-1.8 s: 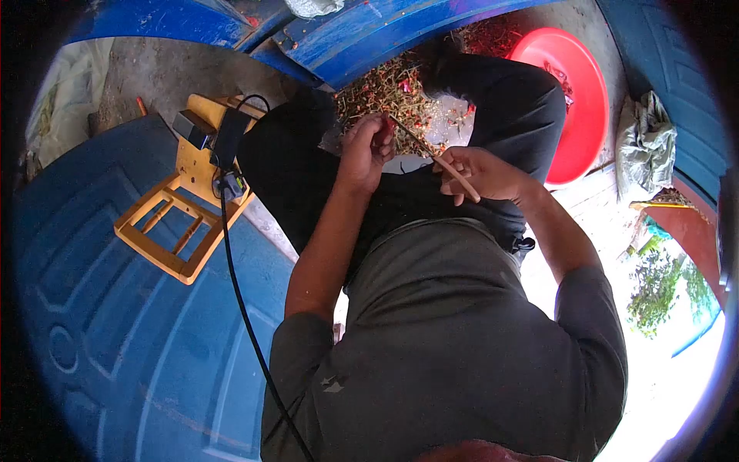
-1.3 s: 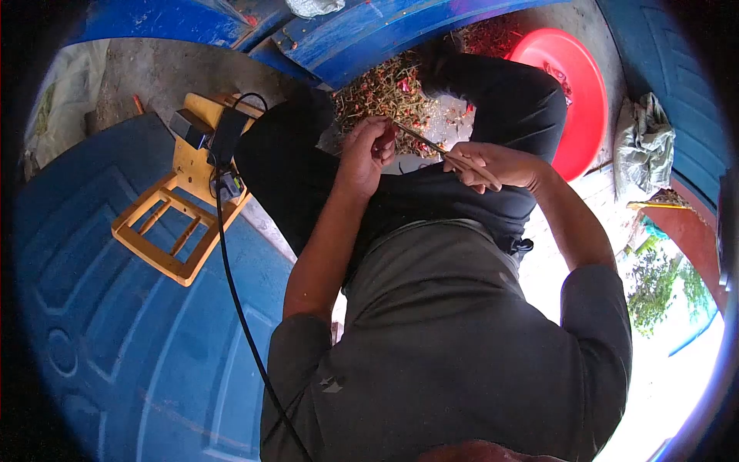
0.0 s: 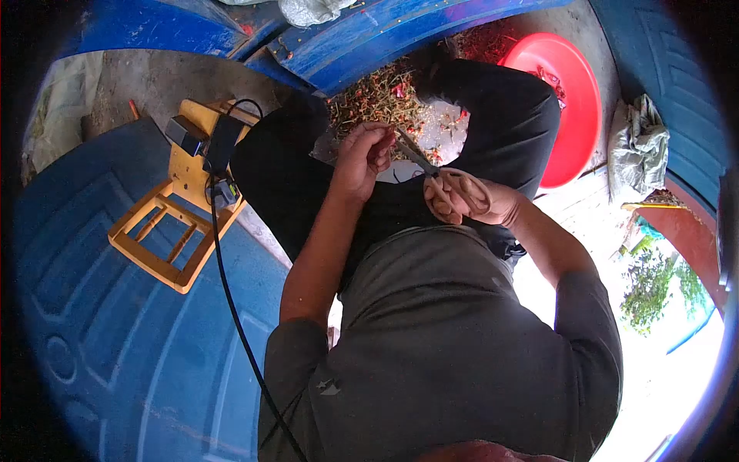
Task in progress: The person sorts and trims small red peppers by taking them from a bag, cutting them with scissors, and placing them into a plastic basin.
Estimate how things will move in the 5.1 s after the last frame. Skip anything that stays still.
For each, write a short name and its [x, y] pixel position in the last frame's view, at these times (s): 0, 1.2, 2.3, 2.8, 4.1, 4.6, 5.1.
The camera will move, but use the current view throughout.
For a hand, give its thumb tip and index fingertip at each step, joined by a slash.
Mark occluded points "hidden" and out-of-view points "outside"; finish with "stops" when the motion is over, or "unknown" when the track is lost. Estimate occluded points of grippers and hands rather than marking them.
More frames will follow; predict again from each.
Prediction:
pink-handled scissors: [436, 174] [424, 178] [443, 156] [426, 95] [429, 115] [462, 109] [456, 132]
dried red pepper: [387, 136] [382, 134] [384, 135] [390, 134] [390, 138] [412, 131] [401, 146]
left hand: [376, 133]/[384, 127] [375, 134]/[381, 127] [376, 131]/[380, 125] [379, 134]/[384, 127] [381, 131]/[386, 126] [394, 121]/[402, 116] [392, 136]/[401, 132]
right hand: [474, 177]/[431, 197] [419, 213]/[433, 179] [427, 185]/[438, 175] [396, 125]/[407, 118] [406, 136]/[404, 129] [428, 141]/[434, 122] [436, 165]/[445, 153]

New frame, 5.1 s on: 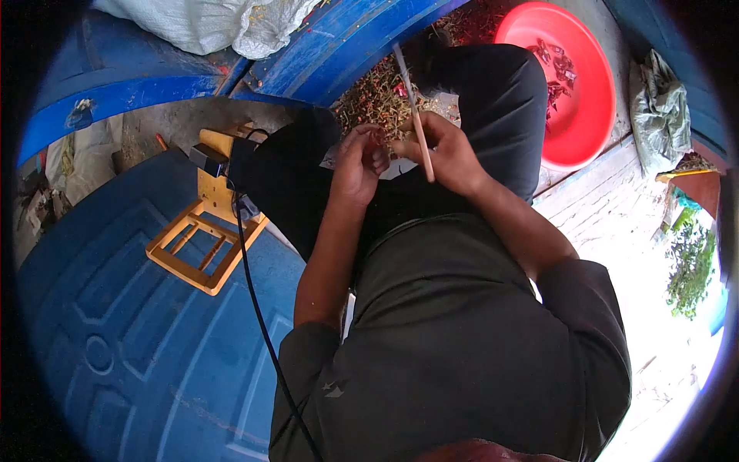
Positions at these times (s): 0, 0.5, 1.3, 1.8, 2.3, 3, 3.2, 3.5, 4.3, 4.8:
pink-handled scissors: [416, 115] [433, 172] [422, 173] [413, 174] [421, 158] [411, 163] [412, 162] [426, 132] [407, 117] [455, 108]
dried red pepper: [376, 140] [367, 148] [364, 148] [361, 146] [363, 143] [365, 145] [364, 144] [367, 140] [378, 152] [417, 155]
left hand: [365, 132]/[374, 127] [359, 138]/[371, 133] [356, 142]/[363, 136] [354, 139]/[361, 132] [355, 138]/[362, 131] [356, 139]/[364, 131] [356, 139]/[363, 131] [359, 137]/[365, 131] [366, 139]/[374, 136] [395, 146]/[401, 143]
right hand: [400, 150]/[411, 138] [430, 206]/[446, 169] [414, 203]/[435, 183] [410, 187]/[422, 183] [415, 177]/[431, 168] [406, 177]/[419, 163] [409, 173]/[419, 162] [409, 159]/[422, 153] [385, 139]/[382, 139] [444, 151]/[438, 134]

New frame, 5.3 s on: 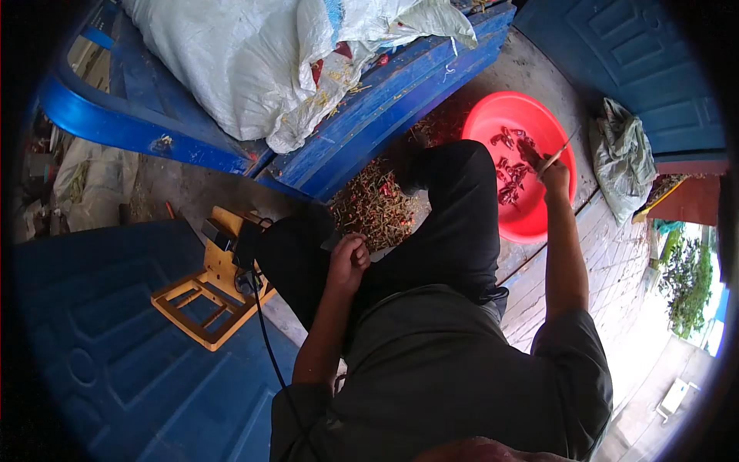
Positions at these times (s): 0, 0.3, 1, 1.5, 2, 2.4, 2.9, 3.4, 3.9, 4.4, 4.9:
pink-handled scissors: [554, 157] [549, 138] [410, 35] stops
dried red pepper: hidden hidden hidden hidden [354, 99] [366, 234] [370, 246] [381, 244] [375, 233] [369, 242] [370, 251]
left hand: [358, 240]/[362, 237] [358, 237]/[362, 234] [344, 236]/[348, 234] [342, 236]/[346, 234] [344, 242]/[348, 240] [353, 245]/[356, 243] [358, 236]/[368, 233] [372, 237]/[379, 239] [374, 237]/[378, 235] [372, 236]/[374, 233] [362, 236]/[370, 235]
right hand: [541, 163]/[540, 159] [539, 141]/[540, 149] [336, 50]/[345, 43] [327, 58]/[341, 52] [342, 84]/[351, 78] [369, 231]/[363, 225] [370, 253]/[370, 244] [381, 230]/[383, 232] [379, 220]/[382, 221] [391, 196]/[389, 205] [377, 238]/[378, 240]

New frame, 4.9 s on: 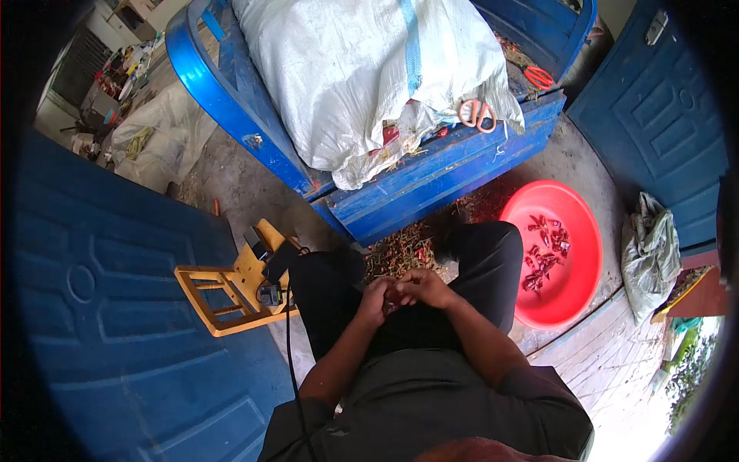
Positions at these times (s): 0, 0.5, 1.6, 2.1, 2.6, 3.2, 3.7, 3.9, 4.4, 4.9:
dried red pepper: [393, 295] [388, 290] hidden hidden hidden hidden [414, 264] [407, 269] [394, 277] hidden
left hand: [389, 281]/[396, 281] [384, 281]/[393, 281] [389, 288]/[399, 291] [397, 270]/[410, 272] [393, 263]/[406, 265] [400, 272]/[407, 274] [407, 266]/[408, 272] [399, 272]/[398, 276] [391, 275]/[391, 280] [397, 276]/[402, 276]
right hand: [402, 284]/[402, 286] [387, 289]/[389, 288] [392, 301]/[394, 296] [416, 275]/[415, 276] [413, 256]/[412, 258] [410, 259]/[403, 265] [422, 249]/[418, 252] [438, 239]/[434, 240] [402, 268]/[402, 260] [523, 227]/[532, 217]

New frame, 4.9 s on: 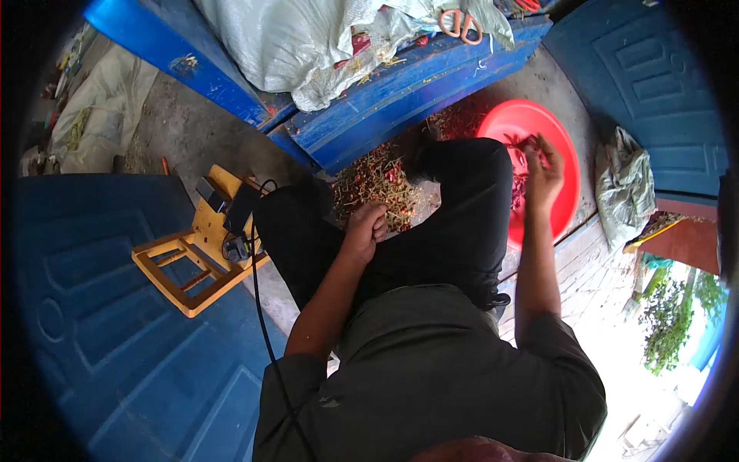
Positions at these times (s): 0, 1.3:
right hand: [526, 149]/[536, 139] [392, 198]/[383, 187]

